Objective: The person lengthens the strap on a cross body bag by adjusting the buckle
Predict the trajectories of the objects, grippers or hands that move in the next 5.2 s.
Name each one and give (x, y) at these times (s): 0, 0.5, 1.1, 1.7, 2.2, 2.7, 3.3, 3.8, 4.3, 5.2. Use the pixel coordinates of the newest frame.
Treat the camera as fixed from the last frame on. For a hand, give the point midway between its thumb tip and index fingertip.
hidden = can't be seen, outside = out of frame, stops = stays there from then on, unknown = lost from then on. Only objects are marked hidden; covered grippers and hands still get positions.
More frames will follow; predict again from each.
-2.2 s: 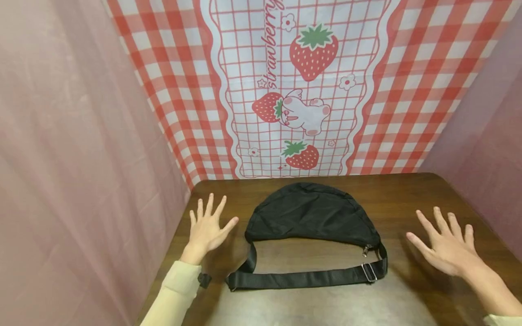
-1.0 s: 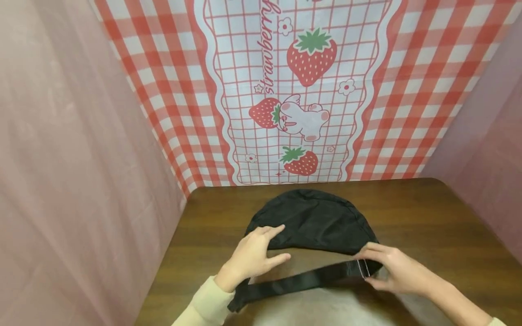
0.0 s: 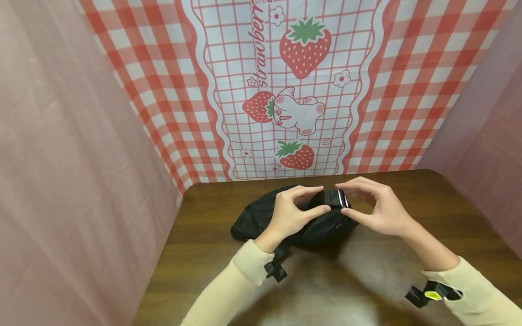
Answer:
left hand: (330, 198) (332, 200) (337, 203) (339, 203) (341, 205) (336, 208) (341, 208) (343, 205) (337, 207) (337, 208)

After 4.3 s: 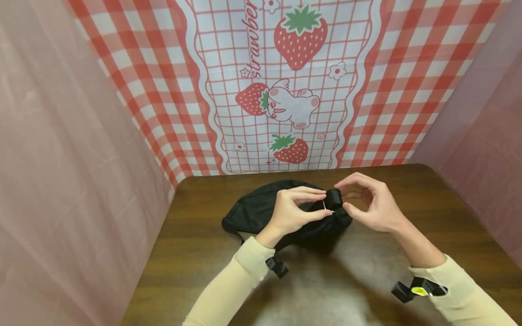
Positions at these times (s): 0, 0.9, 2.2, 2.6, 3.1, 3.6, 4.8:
left hand: (331, 203) (330, 204) (329, 208) (325, 205) (319, 203) (316, 201) (315, 200)
right hand: (342, 197) (338, 196) (337, 195) (342, 190) (325, 210) (331, 214) (331, 212)

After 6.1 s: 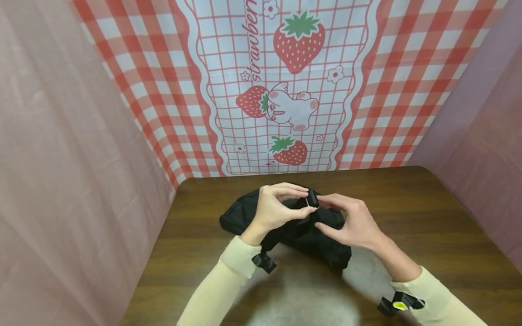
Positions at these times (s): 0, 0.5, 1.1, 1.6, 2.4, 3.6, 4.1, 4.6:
left hand: (313, 201) (311, 201) (313, 200) (307, 210) (309, 206) (319, 211) (318, 208) (315, 206)
right hand: (319, 212) (320, 209) (318, 201) (325, 205) (323, 205) (320, 207) (319, 204) (322, 198)

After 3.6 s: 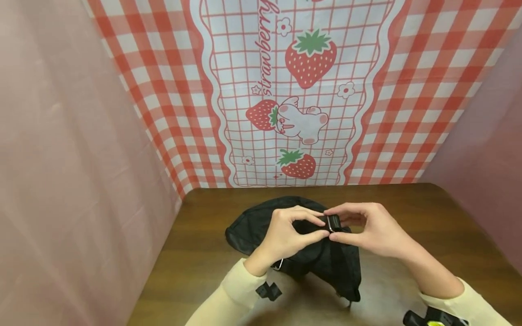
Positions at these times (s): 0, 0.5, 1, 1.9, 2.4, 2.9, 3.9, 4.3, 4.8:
left hand: (330, 227) (328, 225) (325, 222) (325, 223) (324, 223) (322, 221) (321, 223) stops
right hand: (331, 223) (329, 220) (332, 214) (337, 214) (328, 219) (342, 213) (333, 219) (335, 217) (338, 220)

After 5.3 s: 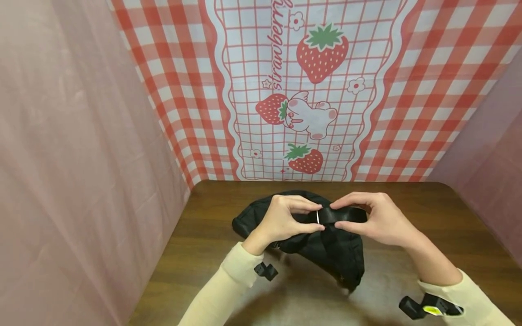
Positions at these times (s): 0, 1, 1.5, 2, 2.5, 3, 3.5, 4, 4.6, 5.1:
left hand: (326, 217) (310, 194) (307, 200) (298, 198) (305, 198) (298, 198) (297, 201) (296, 201) (296, 198) (292, 195)
right hand: (337, 215) (327, 225) (337, 223) (343, 229) (313, 224) (325, 221) (334, 214) (342, 214) (342, 215) (351, 220)

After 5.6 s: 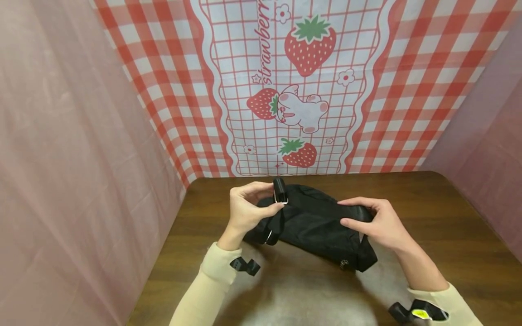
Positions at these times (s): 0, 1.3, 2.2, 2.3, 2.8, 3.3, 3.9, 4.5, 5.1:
left hand: (284, 192) (297, 199) (305, 206) (310, 206) (318, 207) (310, 212) (269, 208) (290, 211) (322, 200)
right hand: (344, 212) (306, 211) (319, 208) (317, 205) (321, 200) (336, 207) (358, 210) (344, 204) (337, 196)

